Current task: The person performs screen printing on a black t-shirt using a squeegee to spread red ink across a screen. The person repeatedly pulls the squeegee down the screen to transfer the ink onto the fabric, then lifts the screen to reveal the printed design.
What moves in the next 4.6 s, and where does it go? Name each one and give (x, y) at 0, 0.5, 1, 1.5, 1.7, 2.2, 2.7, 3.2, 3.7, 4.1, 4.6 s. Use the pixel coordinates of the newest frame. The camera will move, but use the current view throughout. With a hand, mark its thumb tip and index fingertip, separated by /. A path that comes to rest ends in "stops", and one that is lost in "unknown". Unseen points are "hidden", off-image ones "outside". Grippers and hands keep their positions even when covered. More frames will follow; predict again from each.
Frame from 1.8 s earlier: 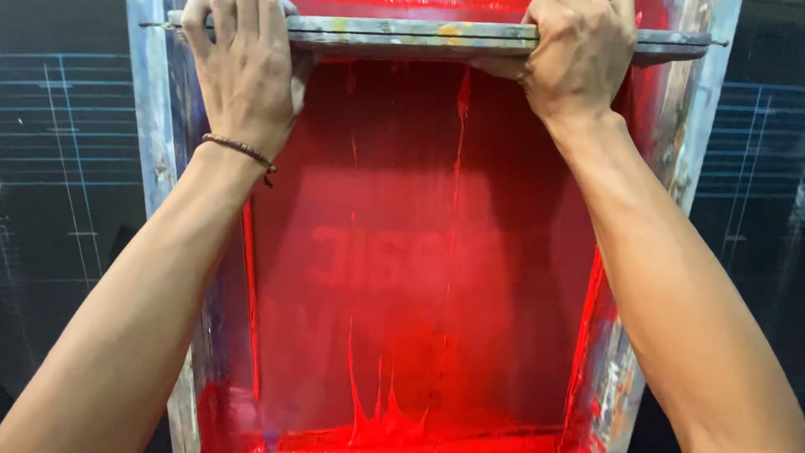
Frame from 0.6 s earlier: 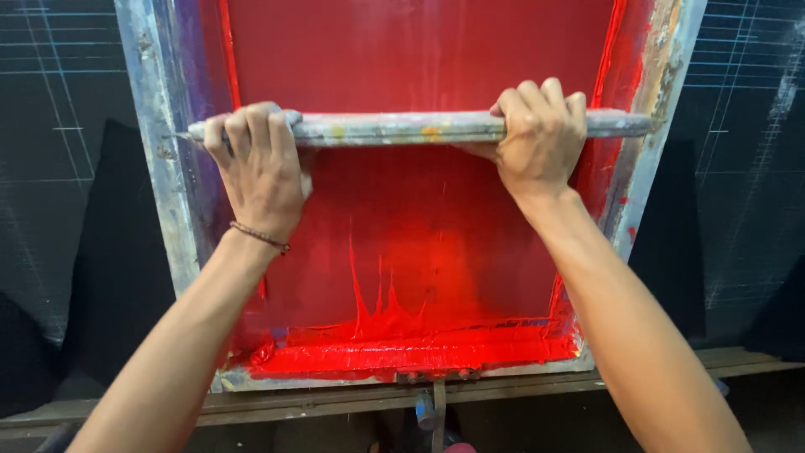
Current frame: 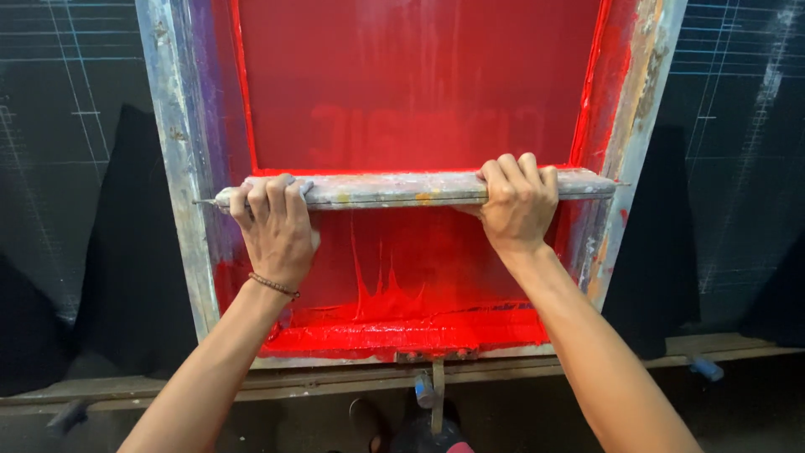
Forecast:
paint-stained wooden squeegee: (413, 190) (410, 248) (410, 292) (407, 307) (408, 309) (409, 331) (411, 340) (418, 338) (424, 347) (419, 352) (416, 349)
left hand: (287, 207)/(302, 187) (292, 270)/(307, 250) (297, 319)/(312, 297) (296, 329)/(309, 308) (298, 337)/(307, 311) (300, 361)/(310, 335) (310, 365)/(312, 342) (314, 365)/(316, 338) (343, 374)/(325, 349) (175, 294)/(170, 282) (187, 271)/(186, 273)
right hand: (469, 181)/(489, 183) (458, 240)/(480, 244) (468, 280)/(476, 291) (467, 295)/(473, 311) (457, 301)/(472, 314) (454, 326)/(469, 336) (455, 342)/(474, 339) (499, 353)/(500, 318) (521, 358)/(523, 338) (614, 283)/(636, 265) (616, 271)/(617, 265)

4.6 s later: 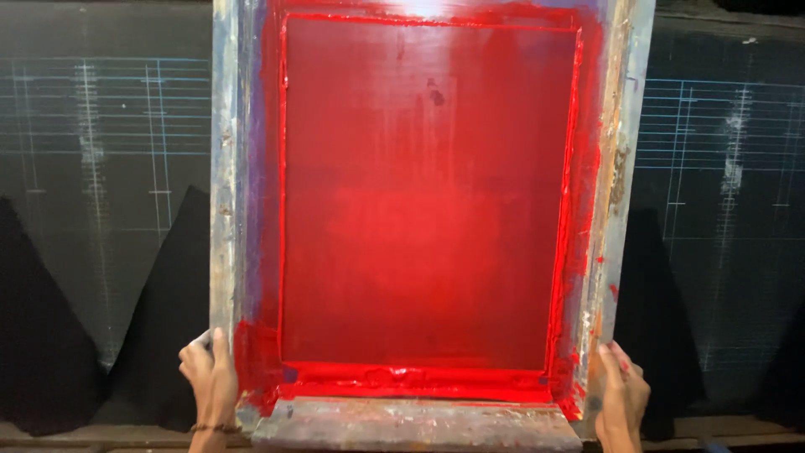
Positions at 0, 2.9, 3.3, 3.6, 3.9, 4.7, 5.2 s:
paint-stained wooden squeegee: (415, 423) (348, 407) stops
wooden printing screen with red ink: (428, 186) (357, 196) (364, 198) stops
left hand: (216, 334)/(213, 336) (208, 339)/(211, 326) (214, 353)/(217, 334) (203, 366)/(215, 354) (161, 367)/(173, 359) (96, 360)/(104, 360) (98, 361)/(102, 365)

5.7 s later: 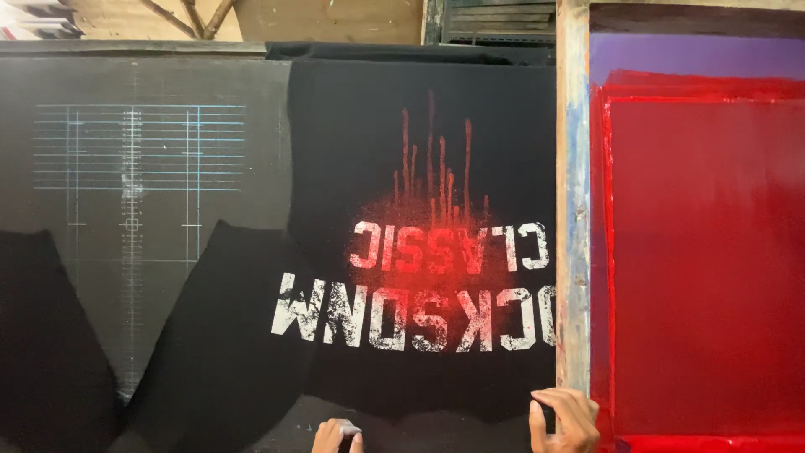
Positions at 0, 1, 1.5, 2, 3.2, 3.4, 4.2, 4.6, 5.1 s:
wooden printing screen with red ink: (742, 258) (742, 258) (742, 258) (770, 248) outside outside outside outside outside
left hand: (358, 433)/(361, 436) (523, 409)/(507, 383) (499, 372)/(478, 352) (525, 357)/(520, 345) (575, 346)/(595, 373) (574, 346)/(594, 369) (568, 339)/(556, 328) (569, 336)/(582, 348) (565, 342)/(554, 331)
right hand: (536, 399)/(532, 399) outside outside outside outside outside outside outside outside

